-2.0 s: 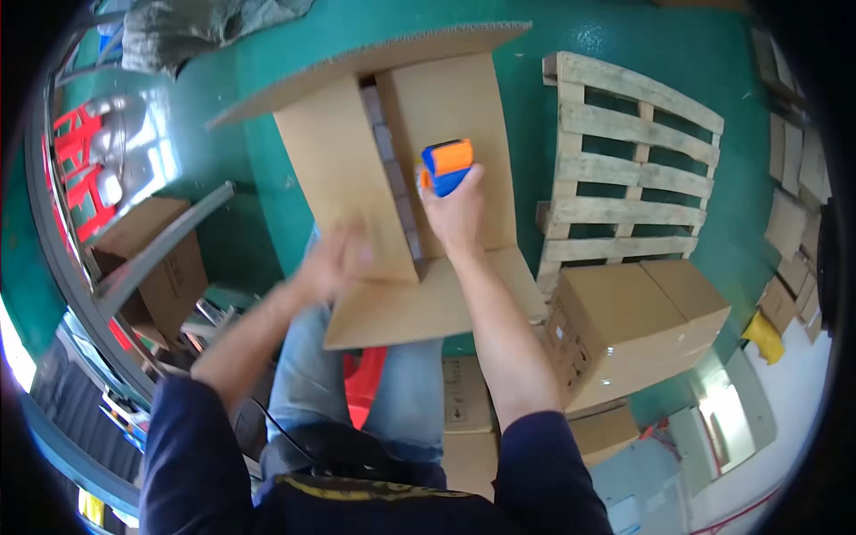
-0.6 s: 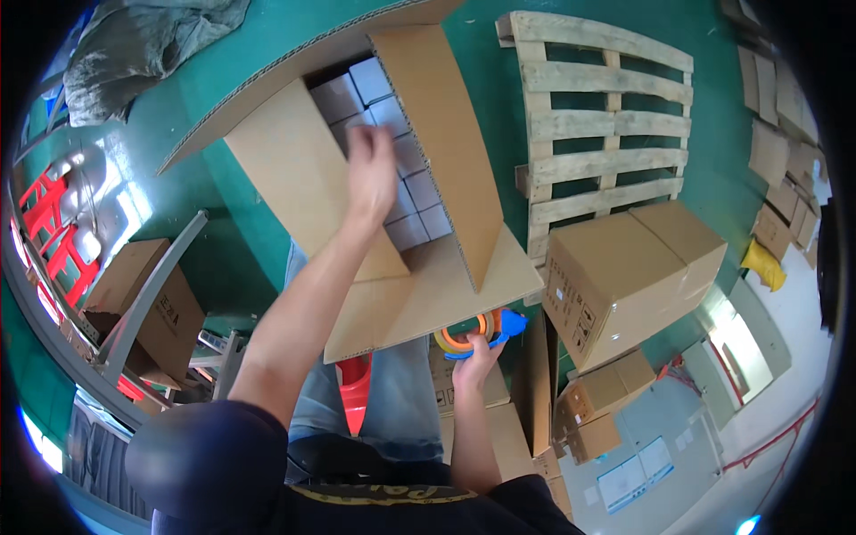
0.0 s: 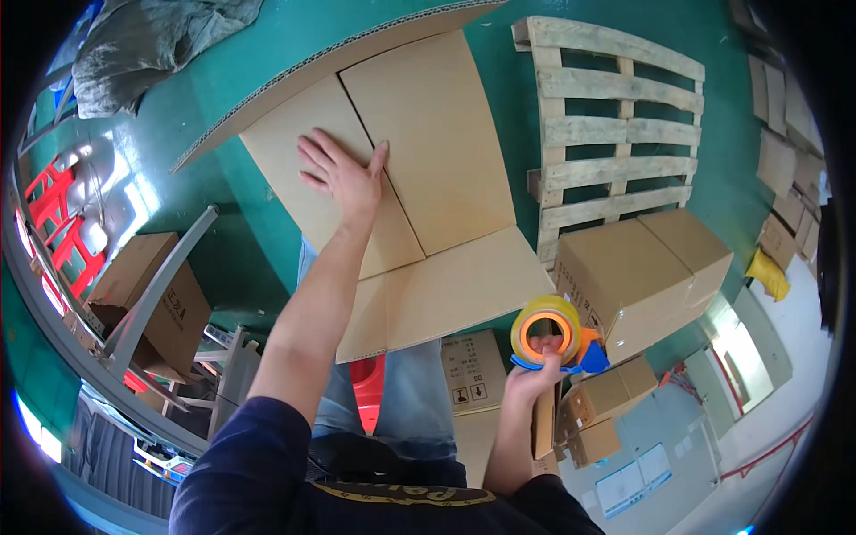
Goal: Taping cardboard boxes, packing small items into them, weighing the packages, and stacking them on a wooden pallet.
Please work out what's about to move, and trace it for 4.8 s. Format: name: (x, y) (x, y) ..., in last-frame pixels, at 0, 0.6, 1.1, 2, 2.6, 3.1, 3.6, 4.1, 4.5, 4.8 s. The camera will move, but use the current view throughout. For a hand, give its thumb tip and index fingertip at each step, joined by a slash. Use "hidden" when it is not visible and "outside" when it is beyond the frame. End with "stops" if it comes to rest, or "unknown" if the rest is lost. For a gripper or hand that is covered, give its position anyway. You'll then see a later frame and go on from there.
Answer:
large cardboard box: (388, 174) (388, 181) (384, 154) (361, 166) (335, 169) (316, 188) stops
orange and blue tape dispenser: (559, 337) (503, 375) (423, 183) (381, 170) (331, 198) (326, 207) (348, 201) (383, 194) stops
left hand: (385, 144)/(316, 132) (387, 154)/(340, 131) (275, 117)/(278, 109) (317, 217)/(292, 209) (305, 193)/(293, 183) (277, 220)/(293, 214) (264, 216)/(274, 215) (265, 212)/(277, 212) (260, 223)/(270, 222) (275, 207)/(285, 204)
right hand: (545, 345)/(567, 329) (490, 365)/(497, 352) (409, 195)/(456, 177) (383, 190)/(374, 149) (343, 210)/(321, 181) (336, 211)/(315, 194) (359, 206)/(333, 182) (397, 200)/(370, 173) (399, 195)/(374, 174) (396, 186)/(372, 168)

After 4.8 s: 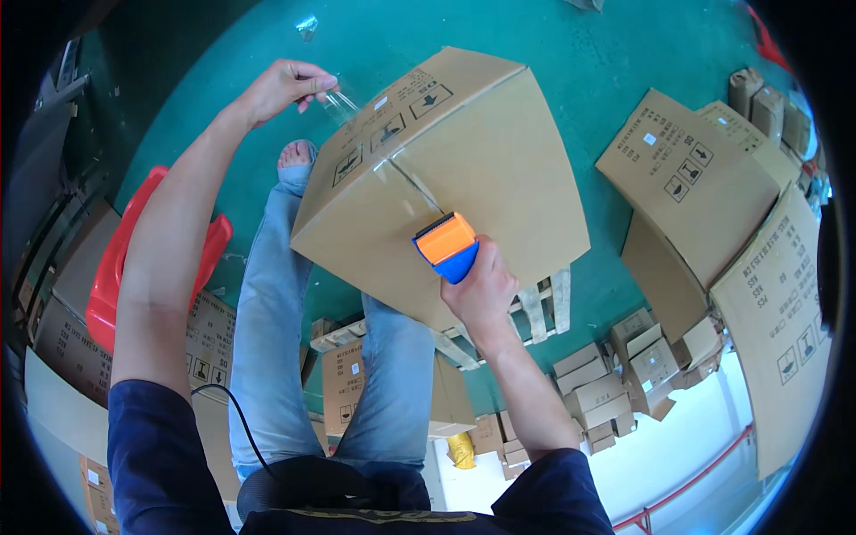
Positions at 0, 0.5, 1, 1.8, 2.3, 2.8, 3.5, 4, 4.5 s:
large cardboard box: (439, 181) (447, 180) (487, 202) (518, 241) (527, 262) (514, 250) (522, 249) (527, 249) (507, 247)
orange and blue tape dispenser: (448, 246) (445, 238) (434, 233) (440, 256) (492, 287) (492, 296) (521, 315) (494, 266) (470, 259)
left hand: (336, 77)/(337, 85) (375, 118)/(366, 116) (425, 103)/(405, 85) (443, 159)/(449, 127) (453, 155)/(464, 123) (488, 210)/(501, 181) unknown
right hand: (458, 259)/(476, 236) (458, 260)/(473, 237) (448, 254)/(464, 235) (458, 277)/(472, 260) (504, 301)/(516, 291) (501, 310)/(518, 297) (528, 327)/(536, 317) (503, 271)/(509, 265) (470, 264)/(477, 254)

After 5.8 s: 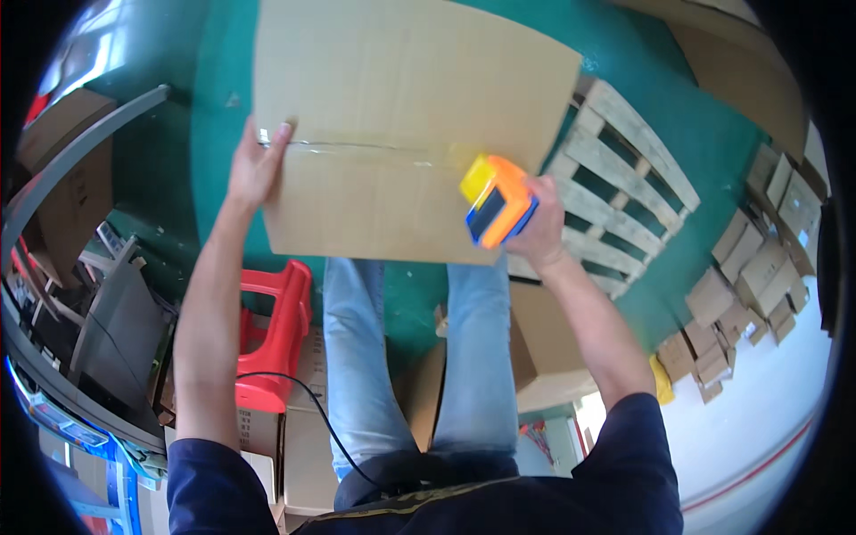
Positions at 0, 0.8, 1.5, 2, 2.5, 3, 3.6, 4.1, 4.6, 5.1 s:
large cardboard box: (408, 134) (399, 131) (381, 108) (381, 108) (381, 108) (381, 108) (381, 108) (381, 108) (381, 108) (407, 113)
orange and blue tape dispenser: (496, 199) (563, 197) (542, 138) (621, 214) (625, 268) (649, 233) (575, 90) (556, 109) (545, 114) (578, 219)
left hand: (282, 122)/(268, 110) (281, 144)/(268, 127) (285, 179)/(251, 168) (674, 197)/(636, 211) (681, 276)/(666, 256) (664, 237)/(663, 221) (522, 17)/(501, 27) outside outside (499, 17)/outside
right hand: (491, 195)/(519, 170) (557, 208)/(580, 179) (544, 165)/(574, 133) (595, 221)/(657, 201) (592, 257)/(672, 266) (635, 246)/(692, 234) (567, 124)/(607, 81) (558, 140)/(580, 102) (550, 143)/(570, 105) (576, 248)/(595, 194)

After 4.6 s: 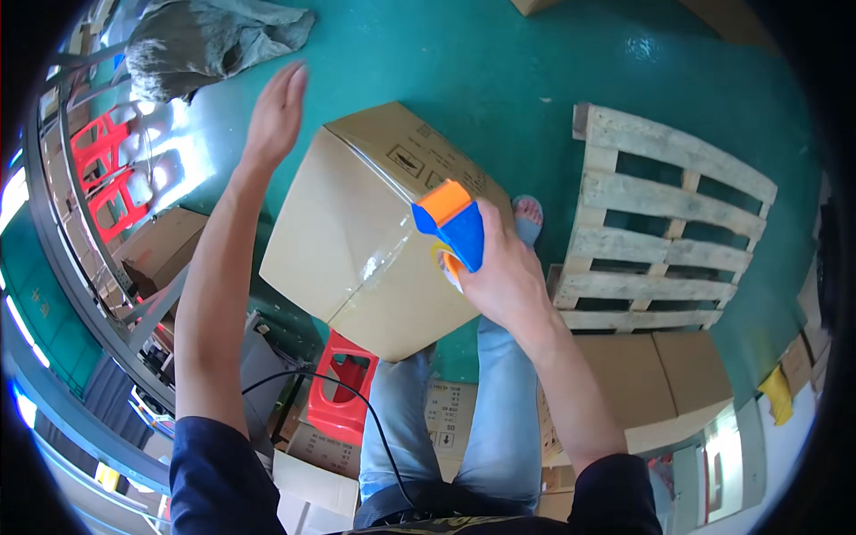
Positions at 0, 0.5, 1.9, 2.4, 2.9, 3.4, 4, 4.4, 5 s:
large cardboard box: (377, 230) (391, 233) (394, 223) (379, 240) (389, 245) (395, 244) (407, 241) (407, 241) (346, 236)
orange and blue tape dispenser: (449, 230) (551, 300) (658, 365) (468, 266) (460, 272) (508, 280) (491, 277) (499, 288) (443, 134)
left hand: (309, 75)/(304, 57) (398, 139)/(373, 121) (550, 299)/(545, 284) (376, 137)/(372, 119) (341, 141)/(321, 114) (463, 197)/(463, 180) (445, 180)/(431, 196) (399, 162)/(390, 166) (265, 235)/(271, 234)
right hand: (459, 258)/(486, 201) (561, 325)/(563, 271) (630, 358)/(667, 341) (460, 284)/(513, 245) (474, 294)/(522, 245) (498, 293)/(532, 270) (486, 292)/(530, 271) (493, 302)/(524, 282) (438, 150)/(440, 135)

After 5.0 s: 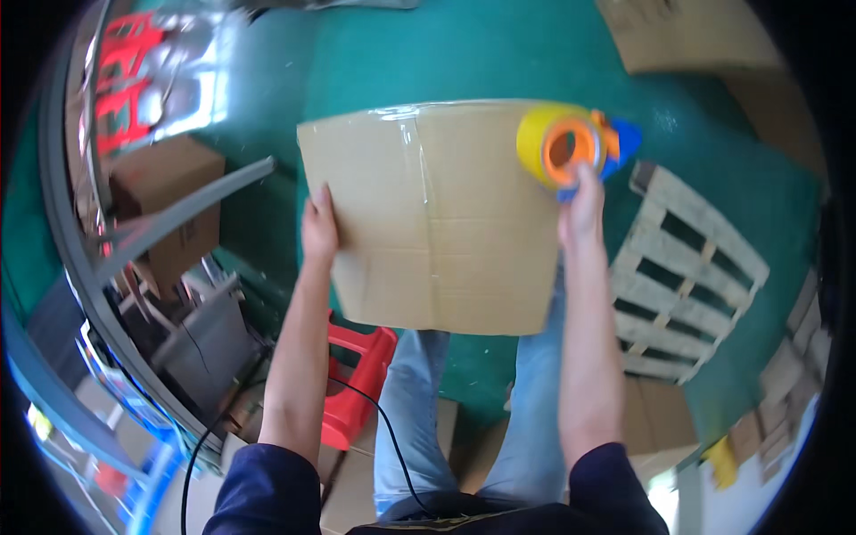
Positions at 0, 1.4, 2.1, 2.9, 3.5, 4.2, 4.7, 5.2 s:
large cardboard box: (435, 214) (452, 200) (452, 200) (452, 200) (467, 230) (464, 222) (461, 220) (444, 167)
orange and blue tape dispenser: (575, 147) (566, 353) (464, 389) (467, 363) (481, 368) (446, 369) (432, 338) (368, 342)
left hand: (325, 187)/(322, 191) (470, 196)/(453, 208) (604, 173)/(592, 158) (594, 159)/(583, 144) (584, 268)/(580, 228) (552, 251)/(551, 209) (522, 257)/(534, 225) (431, 298)/(448, 292)
right hand: (571, 159)/(566, 147) (555, 384)/(599, 338) (446, 398)/(492, 385) (451, 379)/(493, 360) (453, 378)/(502, 370) (425, 377)/(465, 370) (413, 351)/(447, 343) (369, 329)/(375, 312)

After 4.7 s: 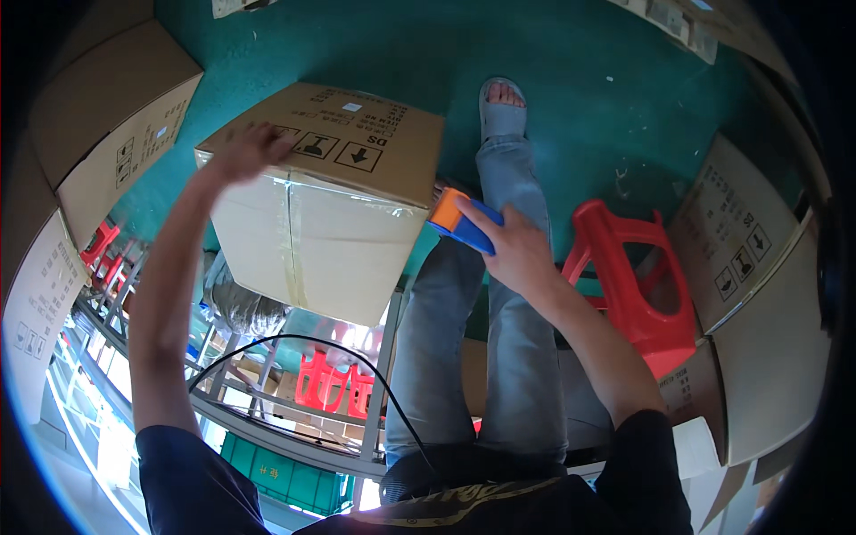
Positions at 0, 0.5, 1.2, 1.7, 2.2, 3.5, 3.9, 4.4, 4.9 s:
orange and blue tape dispenser: (463, 221) (460, 297) (357, 289) (353, 296) (356, 288) (364, 290) (373, 296) (353, 293) (371, 289)
left hand: (303, 151)/(292, 134) (444, 199)/(446, 172) (368, 160)/(367, 139) (220, 119)/(216, 111) (271, 111)/(256, 102) (242, 117)/(243, 111) (407, 120)/(389, 89) (332, 124)/(313, 107) (412, 170)/(432, 181)
right hand: (491, 244)/(472, 199) (431, 297)/(422, 282) (370, 289)/(333, 276) (370, 293)/(326, 276) (381, 285)/(343, 267) (371, 289)/(339, 268) (381, 289)/(351, 271) (367, 292)/(332, 272) (376, 281)/(372, 269)

